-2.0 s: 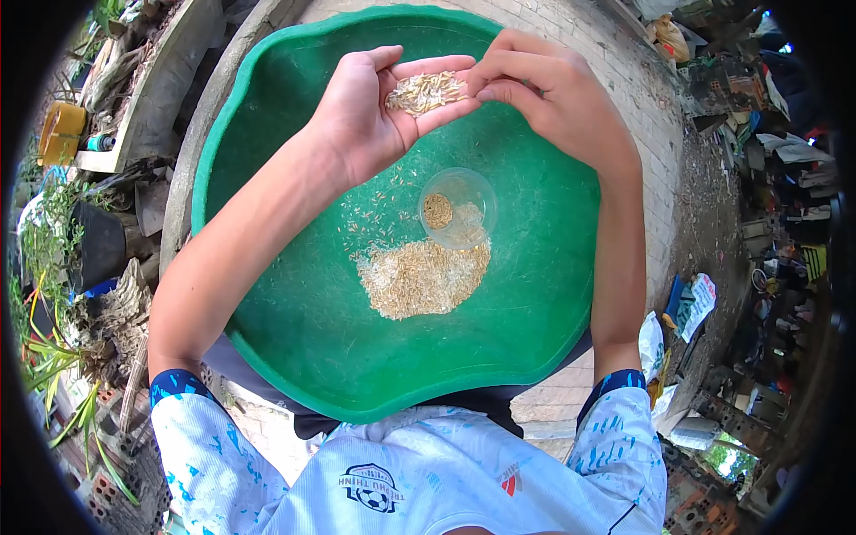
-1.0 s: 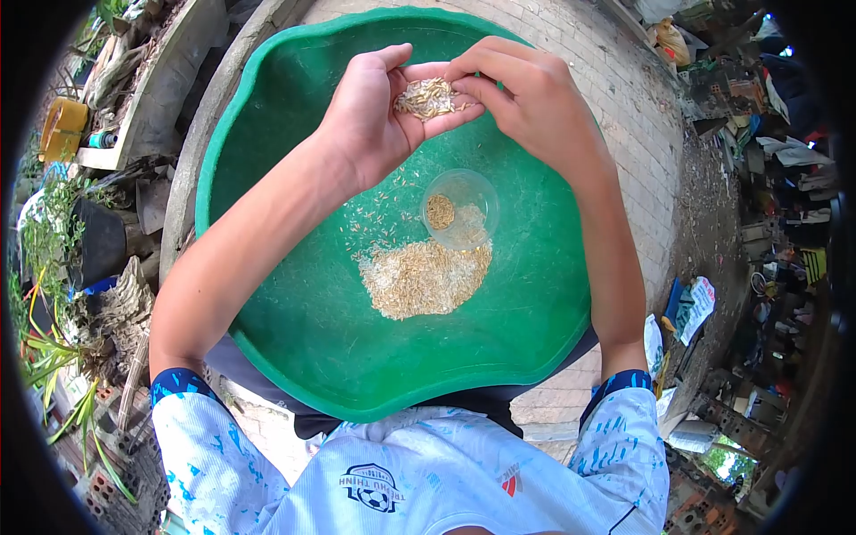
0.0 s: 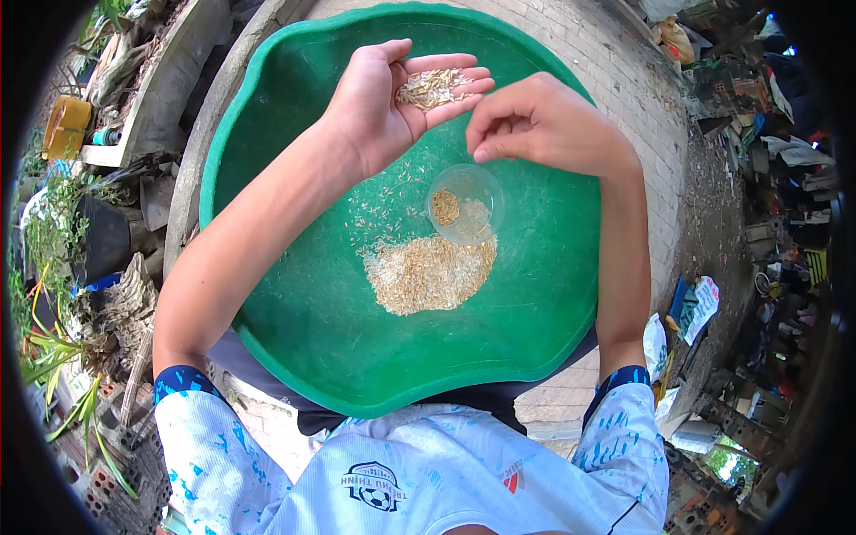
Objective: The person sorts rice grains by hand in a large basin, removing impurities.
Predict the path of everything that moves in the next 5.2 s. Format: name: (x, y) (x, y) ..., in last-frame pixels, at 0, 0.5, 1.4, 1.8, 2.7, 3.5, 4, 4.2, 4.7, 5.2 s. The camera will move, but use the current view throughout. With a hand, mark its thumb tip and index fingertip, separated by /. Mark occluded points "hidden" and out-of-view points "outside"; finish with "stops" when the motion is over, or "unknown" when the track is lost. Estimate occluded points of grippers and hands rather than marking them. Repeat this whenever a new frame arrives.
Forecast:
handful of rice grains: (431, 88) (434, 101) (439, 97) (440, 98) (435, 97) (443, 102) (447, 107) (448, 109) (444, 109) (434, 99)
left hand: (409, 44)/(470, 63) (414, 51)/(471, 75) (421, 50)/(477, 73) (420, 51)/(476, 77) (416, 51)/(477, 74) (419, 48)/(483, 81) (423, 51)/(487, 85) (419, 53)/(486, 88) (415, 56)/(477, 91) (412, 50)/(472, 79)
right hand: (486, 152)/(475, 145) (468, 92)/(450, 78) (497, 55)/(481, 62) (496, 59)/(482, 69) (481, 127)/(469, 115) (474, 77)/(466, 74) (500, 59)/(480, 60) (499, 61)/(480, 62) (486, 109)/(478, 115) (485, 189)/(483, 184)

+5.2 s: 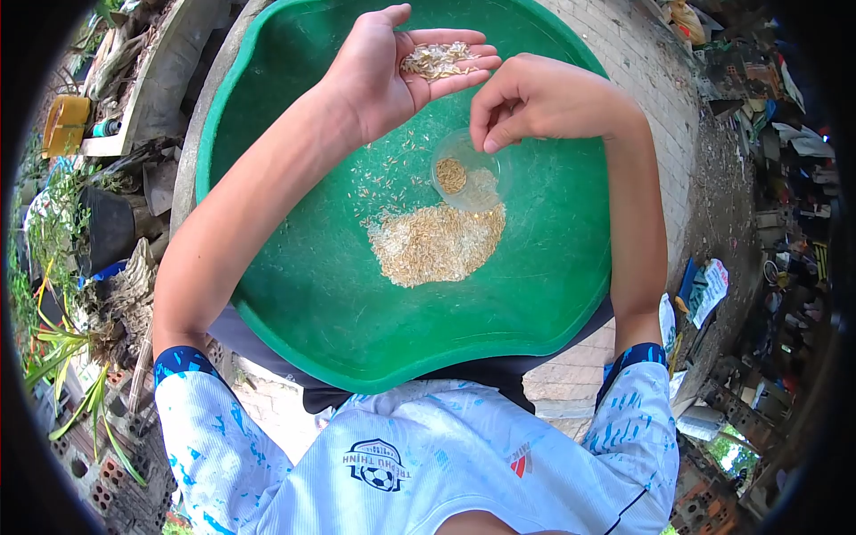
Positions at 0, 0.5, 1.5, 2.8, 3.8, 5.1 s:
handful of rice grains: (435, 60) (439, 61) (447, 64) (448, 62) (431, 60) (454, 74)
right hand: (490, 151)/(489, 146) (501, 153)/(491, 149) (512, 31)/(506, 20) outside/(480, 6) (444, 74)/(427, 62) (455, 49)/(450, 43)

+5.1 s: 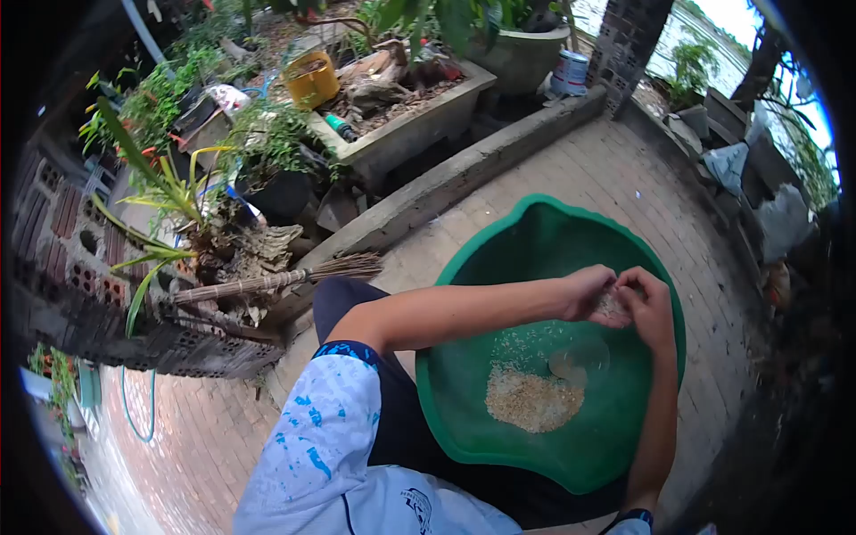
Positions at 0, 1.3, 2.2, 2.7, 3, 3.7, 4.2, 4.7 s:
handful of rice grains: (611, 302) (606, 277) (601, 291) (594, 296) (602, 298) (603, 294) (592, 285) (602, 294)
left hand: (616, 281)/(627, 299) (611, 247)/(630, 273) (607, 253)/(627, 286) (608, 261)/(626, 286) (607, 258)/(625, 290) stops
right hand: (623, 291)/(622, 287) (625, 304)/(620, 296) (624, 304)/(620, 298) (607, 296)/(605, 289) (616, 286)/(613, 284) (630, 289)/(622, 292) (607, 296)/(605, 289) (614, 288)/(611, 284)

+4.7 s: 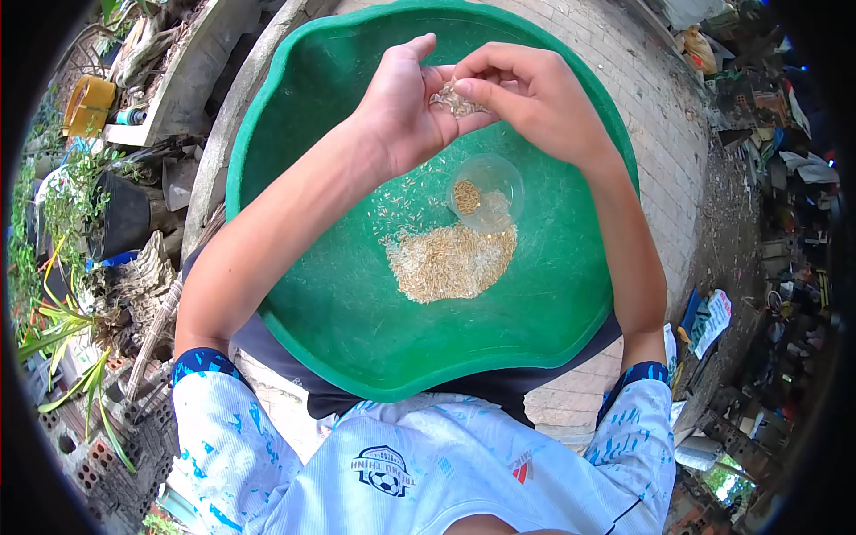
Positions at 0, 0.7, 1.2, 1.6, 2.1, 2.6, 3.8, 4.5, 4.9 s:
handful of rice grains: (456, 100) (457, 82) (457, 86) (450, 89) (458, 91) (465, 88) (465, 87) (453, 79) (450, 85)
left hand: (430, 39)/(493, 73) (426, 30)/(491, 59) (423, 31)/(492, 63) (423, 34)/(488, 66) (428, 34)/(492, 68) (428, 31)/(493, 64) (425, 28)/(496, 64) (413, 29)/(486, 55) (416, 39)/(483, 61)
right hand: (467, 85)/(460, 81) (518, 170)/(519, 165) (510, 156)/(514, 146) (489, 95)/(480, 85) (484, 80)/(476, 68) (501, 50)/(483, 47) (508, 60)/(499, 56) (501, 80)/(500, 73) (492, 91)/(491, 83)

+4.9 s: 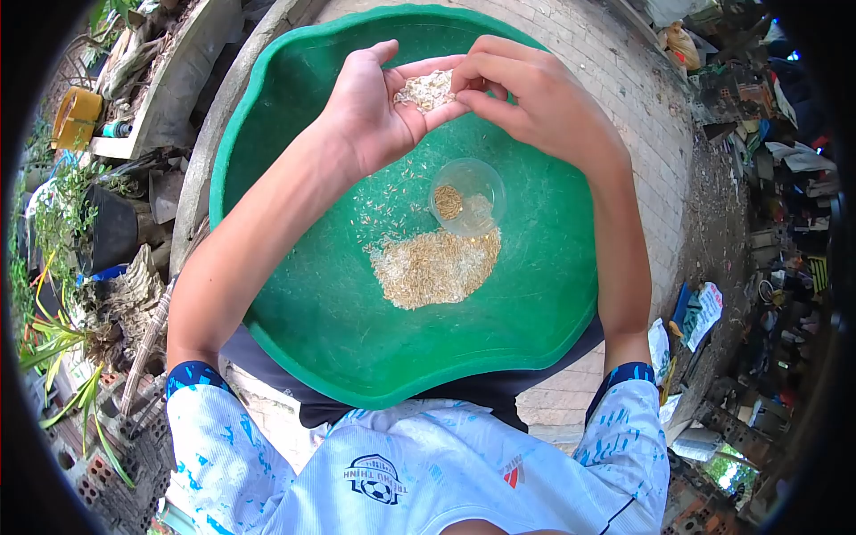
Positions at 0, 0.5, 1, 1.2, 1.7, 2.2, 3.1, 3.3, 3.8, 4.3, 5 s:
right hand: (467, 96)/(466, 87) (461, 94)/(470, 83) (497, 177)/(500, 169) (496, 128)/(500, 120) (481, 82)/(475, 72) (478, 88)/(476, 78) (479, 83)/(471, 84) (484, 150)/(480, 147) (507, 128)/(500, 119) (460, 86)/(442, 73) (466, 66)/(457, 58)

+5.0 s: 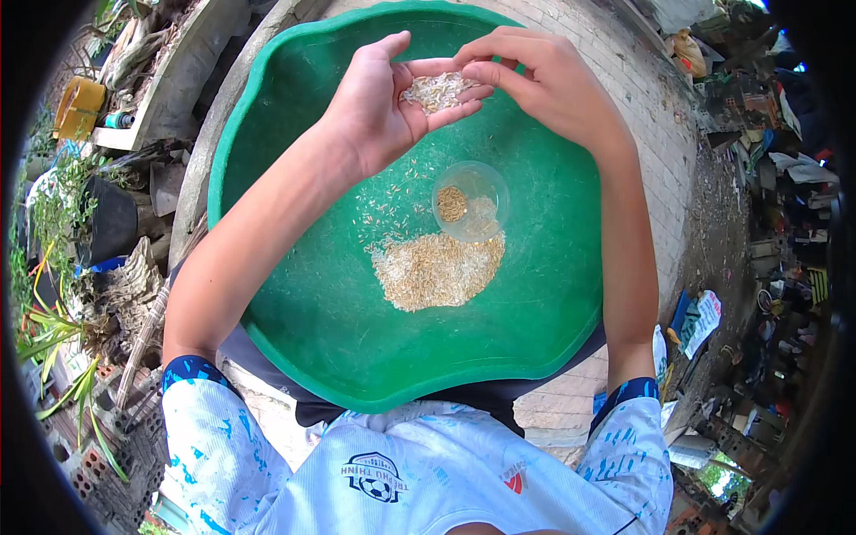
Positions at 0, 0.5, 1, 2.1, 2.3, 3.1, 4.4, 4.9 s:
handful of rice grains: (437, 91) (448, 109) (418, 80) (443, 84) (442, 83) (442, 85) (447, 94) (446, 91)
left hand: (406, 39)/(471, 69) (421, 55)/(482, 88) (405, 31)/(463, 61) (412, 34)/(469, 61) (409, 32)/(466, 61) (412, 31)/(470, 60) (416, 33)/(476, 70) (412, 33)/(477, 71)
right hand: (477, 67)/(468, 59) (481, 65)/(483, 70) (454, 94)/(443, 84) (492, 36)/(469, 35) (490, 41)/(467, 38) (496, 44)/(474, 44) (462, 73)/(459, 66) (486, 61)/(479, 60)

